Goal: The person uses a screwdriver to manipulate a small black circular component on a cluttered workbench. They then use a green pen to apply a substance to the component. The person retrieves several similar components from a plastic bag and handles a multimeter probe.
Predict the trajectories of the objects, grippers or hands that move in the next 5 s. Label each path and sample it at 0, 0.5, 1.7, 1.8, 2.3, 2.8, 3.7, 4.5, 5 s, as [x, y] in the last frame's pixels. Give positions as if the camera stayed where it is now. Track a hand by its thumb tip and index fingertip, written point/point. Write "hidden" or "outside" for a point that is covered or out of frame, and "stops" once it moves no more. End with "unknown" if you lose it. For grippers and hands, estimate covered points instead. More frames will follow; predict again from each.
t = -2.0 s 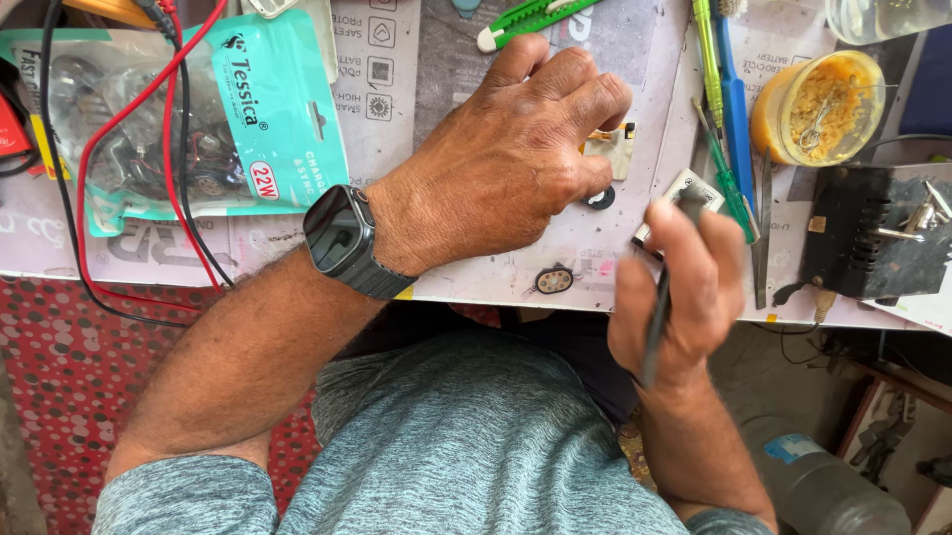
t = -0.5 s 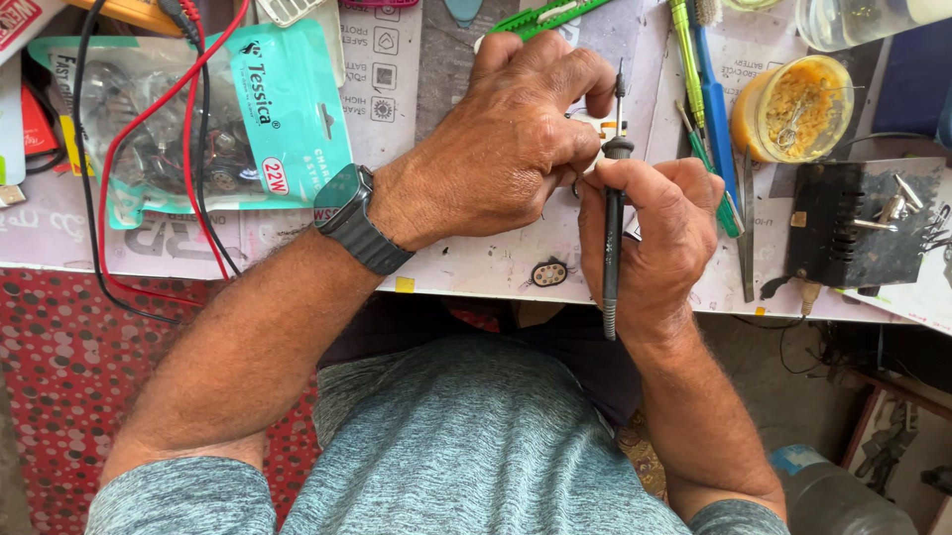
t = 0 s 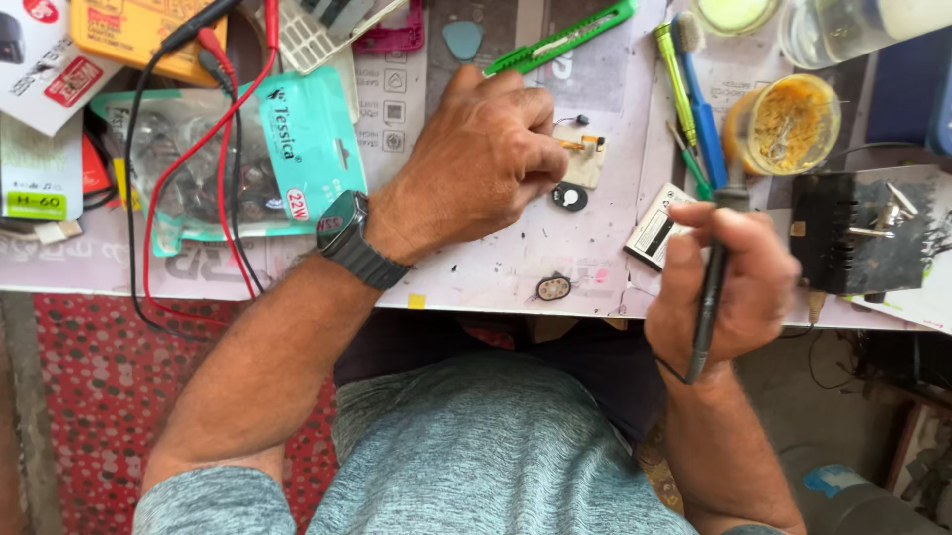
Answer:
black soldering iron: [717, 260] [655, 279] [614, 222] [613, 220] [614, 219] [611, 225] [617, 229] [613, 226] [641, 244]
black round component with white centre: [570, 196] [570, 196] [550, 194] [550, 194] [547, 189] [548, 184] [551, 191] [550, 190] [537, 180]
left hand: [562, 177]/[556, 181] [551, 187]/[553, 176] [548, 192]/[551, 181] [549, 191]/[553, 180] [544, 172]/[548, 173] [544, 173]/[557, 176] [544, 177]/[562, 185] [545, 178]/[557, 184] [537, 174]/[552, 178]
right hand: [679, 231]/[734, 218] [630, 283]/[673, 250] [568, 212]/[594, 192] [566, 210]/[595, 191] [565, 210]/[593, 187] [569, 213]/[592, 190] [574, 216]/[599, 199] [570, 215]/[595, 192] [591, 237]/[636, 204]

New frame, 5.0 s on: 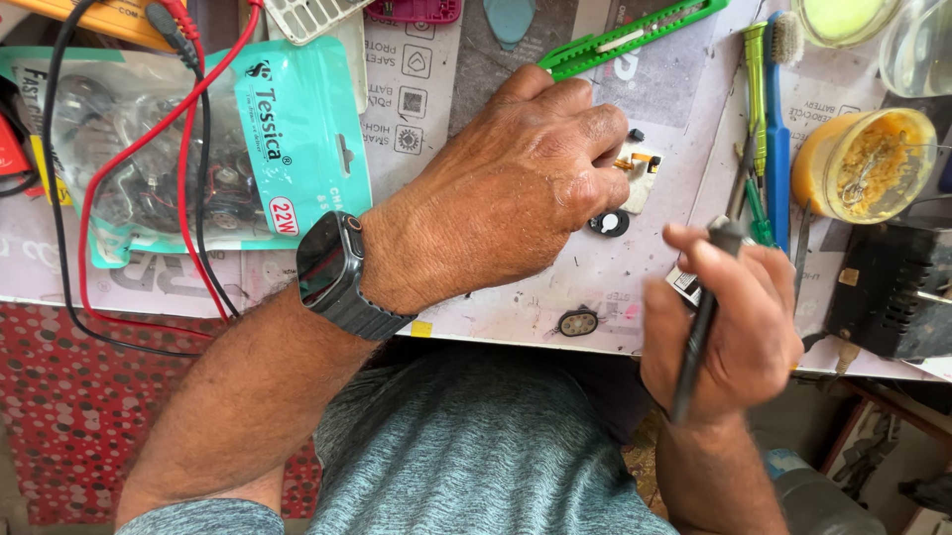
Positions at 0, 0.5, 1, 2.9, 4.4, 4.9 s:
black soldering iron: [708, 294] [735, 327] [727, 364] hidden outside outside
left hand: [589, 192]/[606, 197] [585, 194]/[604, 197] [598, 204]/[606, 170] [535, 295]/[524, 282] [555, 144]/[594, 109] [570, 128]/[612, 80]
right hand: [646, 275]/[710, 248] [677, 334]/[746, 306] [703, 348]/[779, 351] [852, 395]/[905, 392] [861, 240]/[874, 232] [789, 269]/[821, 244]

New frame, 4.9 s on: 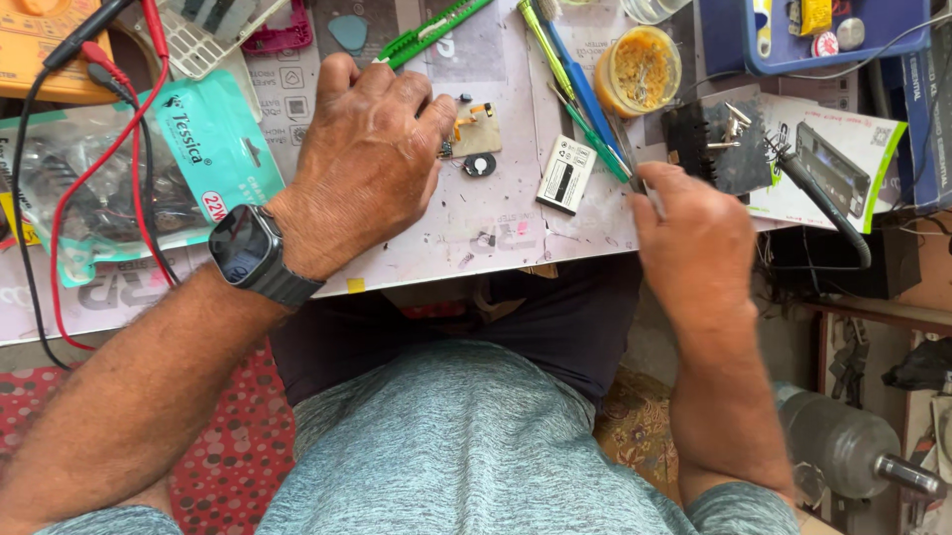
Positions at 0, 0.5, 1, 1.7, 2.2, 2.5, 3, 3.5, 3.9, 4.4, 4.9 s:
yellow and purple T7000 glue tube: [762, 15] [762, 15] [762, 15] [762, 15] [762, 15] [762, 15] [762, 15] [769, 8] outside outside outside
left hand: [429, 145]/[443, 105] [438, 160]/[456, 123] [402, 130]/[434, 102] [441, 70]/[440, 60] [410, 29]/[408, 32] [389, 43]/[395, 43] [393, 65]/[390, 45] [382, 59]/[377, 50] [378, 64]/[375, 46] stops
right hand: [632, 196]/[643, 170] [706, 250]/[729, 228] [606, 256]/[622, 231] [515, 297]/[530, 269] [545, 311]/[564, 283] [656, 399]/[680, 364] [889, 221]/[916, 182] [733, 34]/[785, 4] [801, 19]/outside [803, 22]/[830, 5] outside

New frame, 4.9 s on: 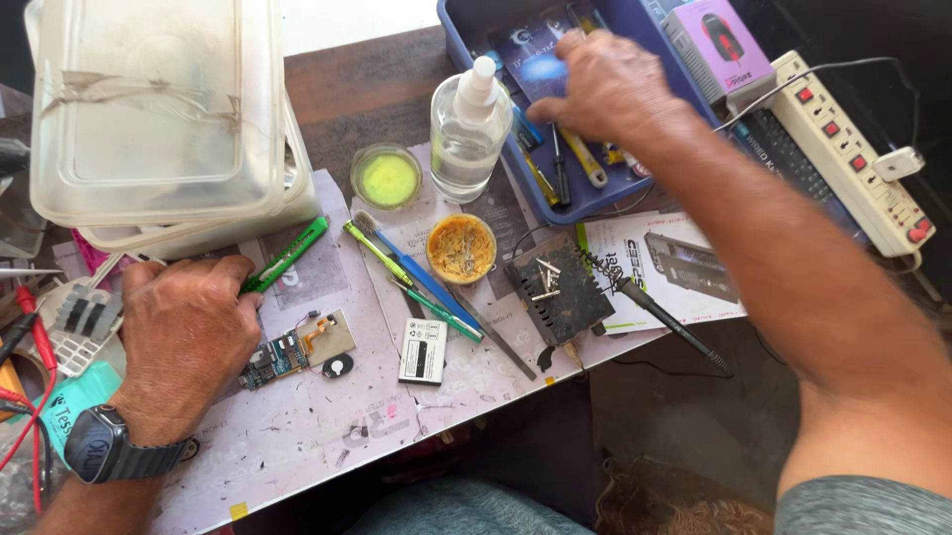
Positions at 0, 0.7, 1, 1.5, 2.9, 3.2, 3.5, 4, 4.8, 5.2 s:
green screwdriver: [442, 312] [442, 312] [442, 312] [442, 312] [442, 312] [442, 312] [442, 312] [442, 312] [442, 312] [422, 315]
yellow and purple T7000 glue tube: [590, 75] [590, 113] [590, 113] [590, 113] [645, 30] [617, 49] [578, 122] stops
blue glossy card: [538, 62] [607, 16] [560, 59] [522, 51] [526, 85] [526, 85] [526, 85] hidden hidden hidden
left hand: [255, 299]/[248, 286] [249, 297]/[242, 281] [246, 299]/[237, 280] [247, 296]/[239, 284] [250, 302]/[244, 287] [250, 303]/[243, 289] [252, 302]/[243, 289] [259, 285]/[258, 285] [265, 289]/[269, 277] [268, 287]/[275, 286]
right hand: [534, 117]/[567, 48] [621, 83]/[649, 11] [577, 86]/[609, 22] [561, 74]/[578, 26] [631, 77]/[650, 37] [603, 96]/[629, 60] [572, 96]/[604, 62] [633, 201]/[637, 177] [496, 360]/[496, 346] [472, 326]/[471, 313]

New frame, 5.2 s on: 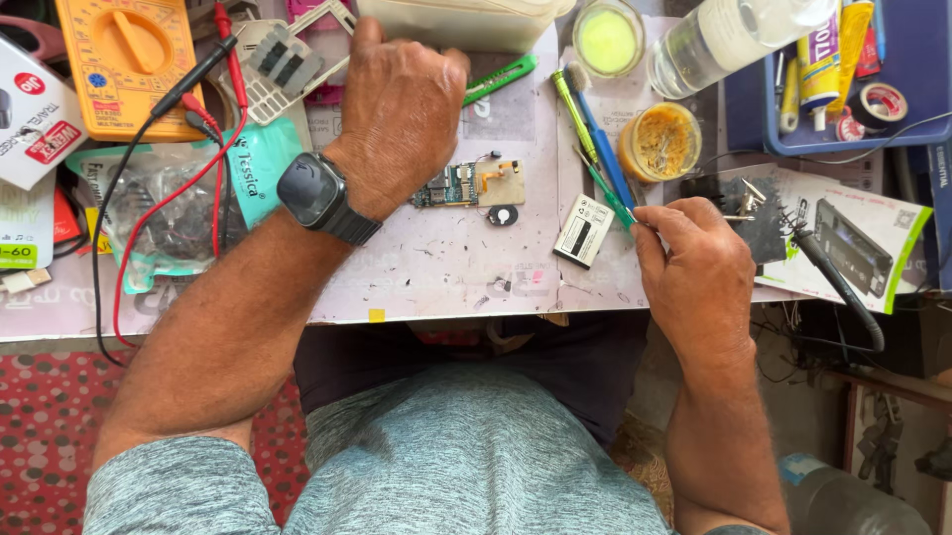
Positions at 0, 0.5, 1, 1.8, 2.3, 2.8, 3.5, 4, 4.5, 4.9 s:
green screwdriver: [607, 190] [608, 184] [616, 249] [565, 250] [583, 227] [645, 236] [648, 198] [660, 228] [624, 221] [637, 231]
left hand: [437, 90]/[444, 92] [447, 83]/[460, 71] [472, 171]/[499, 171] [515, 197]/[524, 196] [513, 188]/[522, 176] [499, 126]/[516, 110] [626, 164]/[694, 70] [615, 139]/[683, 47] [607, 150]/[671, 46] [612, 141]/[670, 46]
right hand: [633, 227]/[640, 214] [621, 212]/[638, 201] [643, 258]/[645, 245] [554, 249]/[571, 234] [576, 234]/[599, 223] [639, 247]/[647, 233] [637, 185]/[652, 172] [650, 203]/[667, 196] [621, 226]/[611, 205] [627, 219]/[629, 207]

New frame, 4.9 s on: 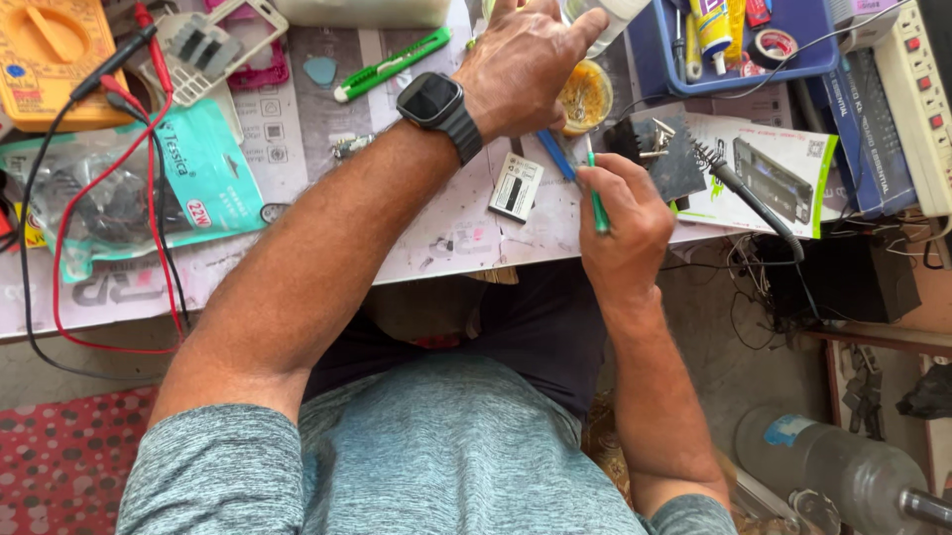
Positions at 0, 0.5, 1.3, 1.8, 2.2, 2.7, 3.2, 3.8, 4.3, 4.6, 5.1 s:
green screwdriver: [595, 187] [603, 208] [516, 223] [512, 219] [473, 201] [481, 203] [475, 201] [470, 204] [491, 228] [493, 243] [500, 232]
black round component with white centre: [444, 185] [444, 185] [444, 185] [444, 185] [444, 185] [434, 189] [432, 196] [435, 201] [435, 212] stops
left hand: [561, 112]/[600, 13] [425, 104]/[439, 52] [429, 174]/[433, 165] [424, 186]/[425, 186] [433, 181]/[432, 181] [429, 181]/[435, 182] [427, 183]/[431, 179] [429, 193]/[431, 180] [427, 192]/[431, 182] [431, 180]/[433, 179] [431, 185]/[433, 178]
right hand: [585, 180]/[585, 168] [566, 200]/[572, 181] [496, 213]/[491, 200] [478, 203]/[483, 189] [430, 211]/[451, 176] [450, 210]/[460, 181] [456, 204]/[455, 184] [445, 215]/[450, 188] [461, 225]/[463, 194] [470, 233]/[472, 220] [469, 225]/[480, 218]

